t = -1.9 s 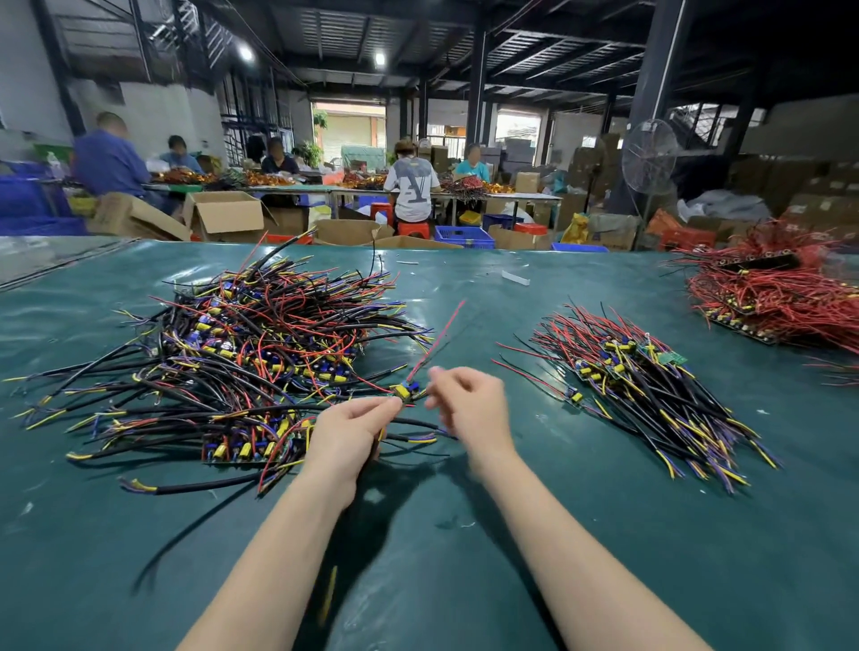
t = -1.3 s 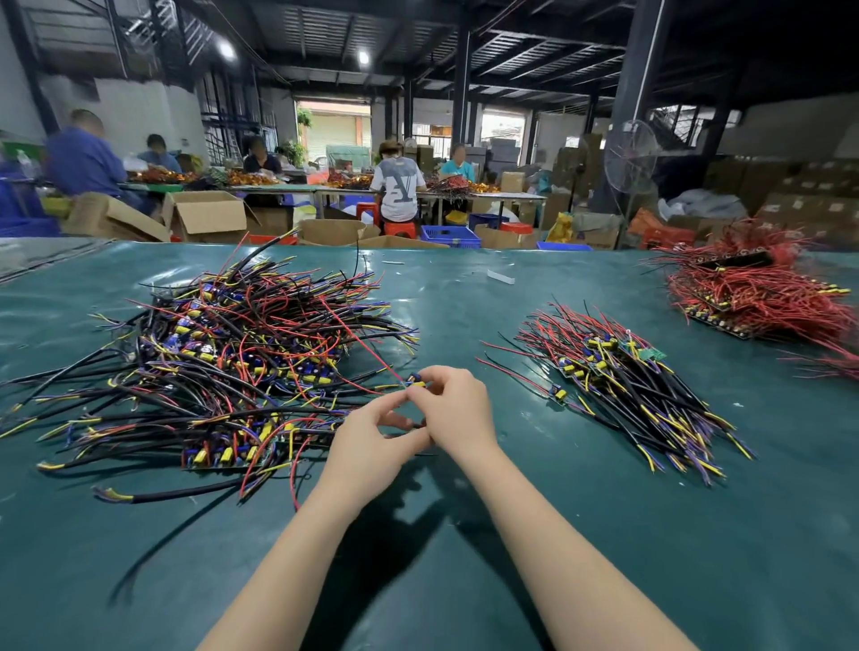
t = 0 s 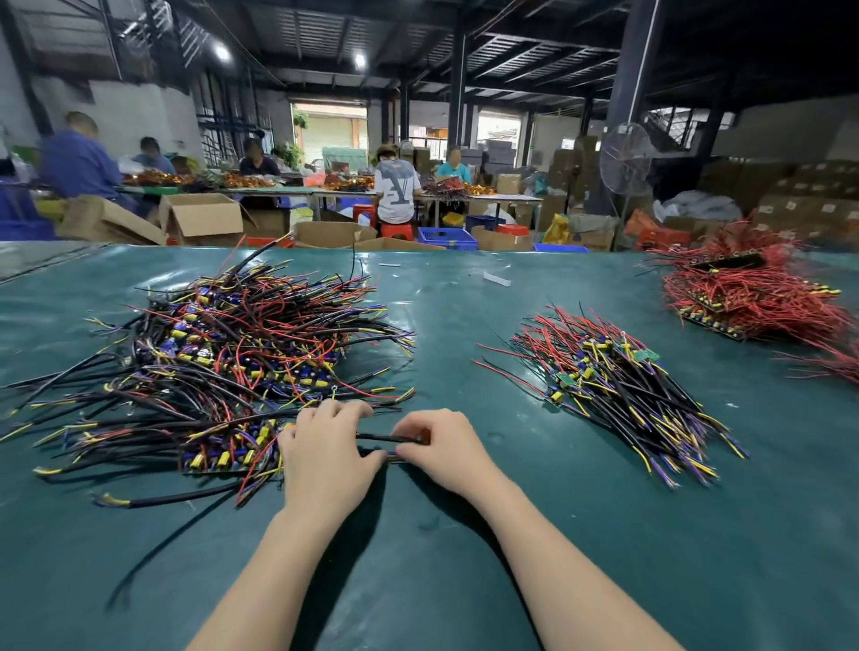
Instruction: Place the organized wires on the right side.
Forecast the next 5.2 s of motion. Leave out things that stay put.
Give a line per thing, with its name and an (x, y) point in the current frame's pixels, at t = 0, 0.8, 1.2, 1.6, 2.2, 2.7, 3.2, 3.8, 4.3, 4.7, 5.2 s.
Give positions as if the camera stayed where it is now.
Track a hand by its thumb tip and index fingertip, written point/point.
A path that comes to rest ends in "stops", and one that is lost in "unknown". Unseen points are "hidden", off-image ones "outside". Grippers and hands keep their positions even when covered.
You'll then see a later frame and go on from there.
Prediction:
small circuit board with red and black wires: hidden (371, 419) (373, 402) (388, 416) (409, 424) (458, 404) (396, 394) (390, 431) (401, 438) stops
strip of circuit boards with wires: hidden (346, 428) (348, 419) (368, 428) (328, 425) (324, 437) (311, 442) (291, 450) stops
left hand: (388, 437)/(369, 400) (320, 370)/(334, 398) (305, 374)/(330, 386) (365, 369)/(375, 390) (335, 391)/(336, 397) (357, 422)/(344, 418) (379, 398)/(382, 394) (395, 408)/(384, 415) (407, 439)/(395, 427) (407, 451)/(395, 426) (392, 465)/(403, 425)
right hand: (392, 446)/(389, 439) (453, 384)/(458, 378) (444, 402)/(443, 402) (392, 433)/(382, 408) (400, 432)/(402, 409) (455, 395)/(456, 402) (397, 409)/(403, 398) (387, 413)/(382, 409) (392, 411)/(391, 412) (394, 406)/(396, 410) (400, 413)/(404, 409)

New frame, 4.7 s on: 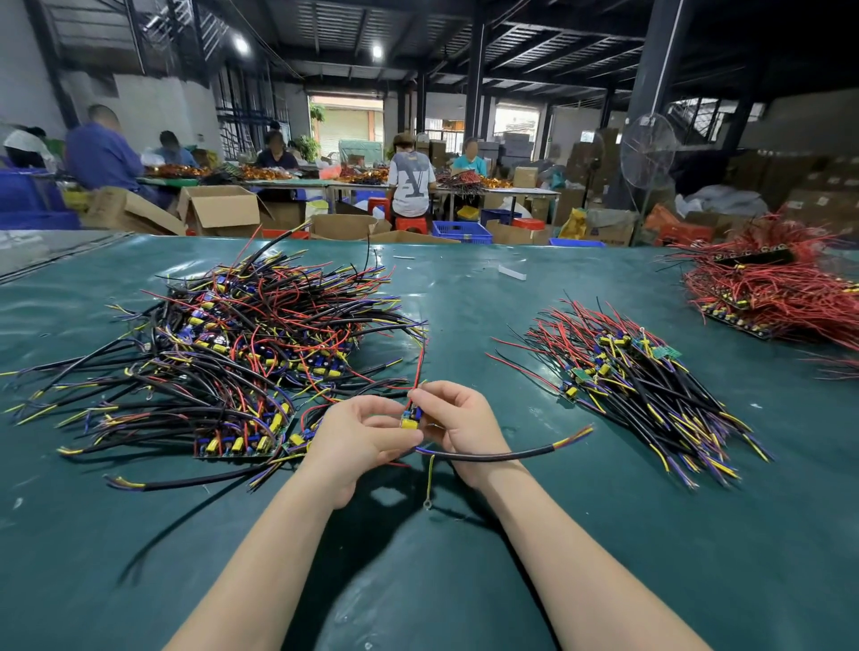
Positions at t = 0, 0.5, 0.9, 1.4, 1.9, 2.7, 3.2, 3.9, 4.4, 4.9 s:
small circuit board with red and black wires: (411, 420) (410, 425) (405, 425) (407, 435) (401, 440) (405, 450) (403, 445) (386, 433) (381, 429) (391, 424)
left hand: (418, 442)/(407, 417) (403, 456)/(415, 416) (392, 438)/(409, 419) (413, 413)/(428, 429) (416, 419)/(434, 429) (416, 440)/(434, 441) (419, 429)/(426, 437) (410, 426)/(412, 419) (402, 413)/(402, 410) (399, 404)/(401, 398)
right hand: (406, 397)/(408, 401) (412, 404)/(416, 400) (411, 394)/(422, 391) (411, 400)/(417, 395) (419, 390)/(428, 383) (484, 369)/(492, 368) (493, 368)/(498, 365) (500, 366)/(506, 370) (502, 360)/(499, 363) (400, 402)/(394, 391)

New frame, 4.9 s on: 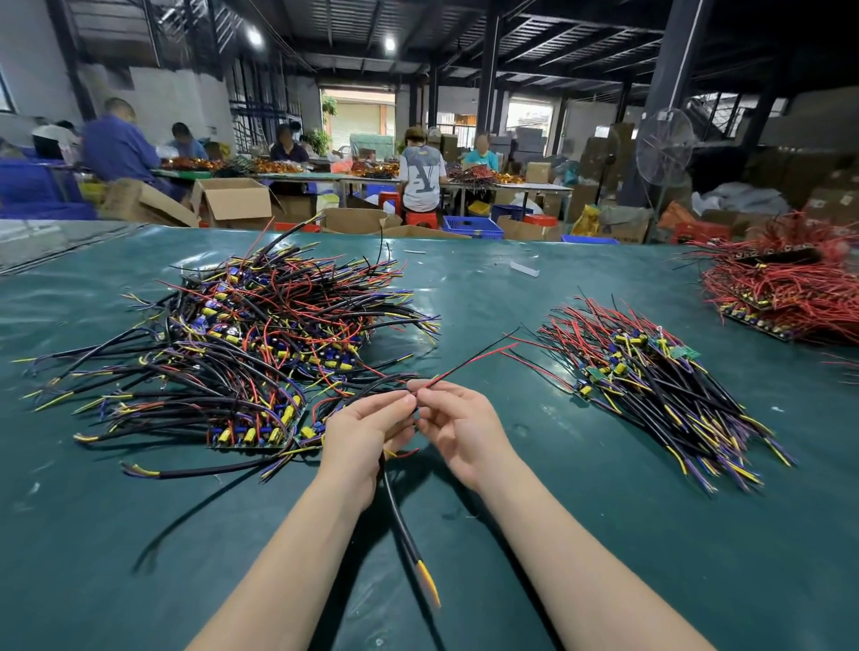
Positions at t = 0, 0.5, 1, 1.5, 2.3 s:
small circuit board with red and black wires: (403, 419) (401, 421) (396, 421) (405, 402) (390, 395)
left hand: (411, 399)/(413, 393) (423, 404)/(421, 399) (423, 408)/(428, 400) (406, 382)/(416, 370) (389, 380)/(383, 372)
right hand: (412, 397)/(406, 386) (455, 368)/(453, 367) (556, 356)/(540, 359) (409, 426)/(410, 402) (466, 396)/(460, 384)

